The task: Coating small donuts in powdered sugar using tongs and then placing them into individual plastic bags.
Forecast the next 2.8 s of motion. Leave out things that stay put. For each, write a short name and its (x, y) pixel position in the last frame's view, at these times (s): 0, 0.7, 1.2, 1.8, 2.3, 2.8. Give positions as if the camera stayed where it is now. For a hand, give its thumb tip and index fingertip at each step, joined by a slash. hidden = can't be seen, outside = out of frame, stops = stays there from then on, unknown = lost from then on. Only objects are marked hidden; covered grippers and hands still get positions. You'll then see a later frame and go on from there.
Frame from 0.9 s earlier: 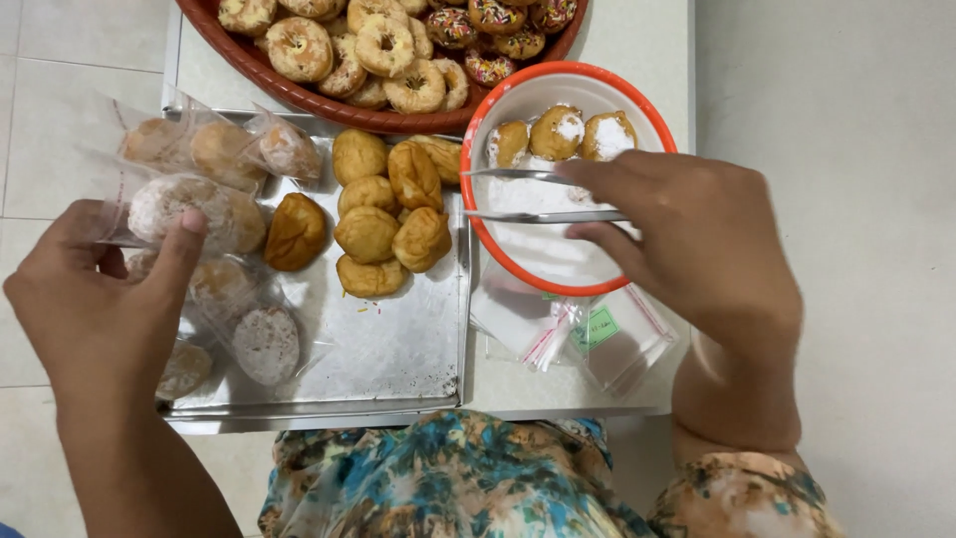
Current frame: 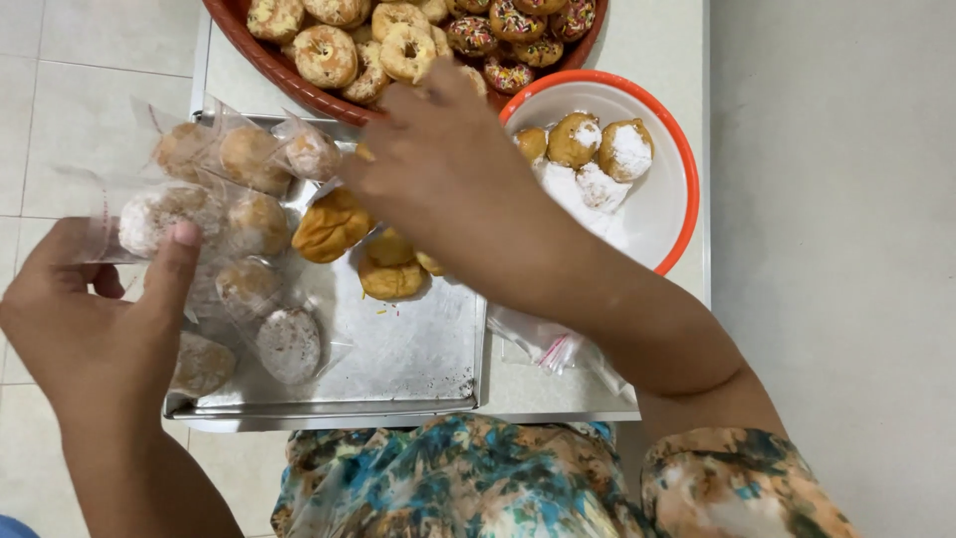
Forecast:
metal tongs: hidden (633, 170) (616, 171) stops
bagged powdered donut: (164, 220) (306, 217) stops
plain golden-brown donut: (330, 226) (553, 155) (545, 149) stops
left hand: (190, 223)/(147, 262) (313, 226)/(256, 244) (223, 296)/(170, 273) (218, 311)/(200, 302) (173, 317)/(156, 308) (260, 326)/(222, 330)
right hand: (388, 195)/(388, 189) (637, 205)/(648, 146) (614, 200)/(635, 153) (611, 201)/(635, 154) stops

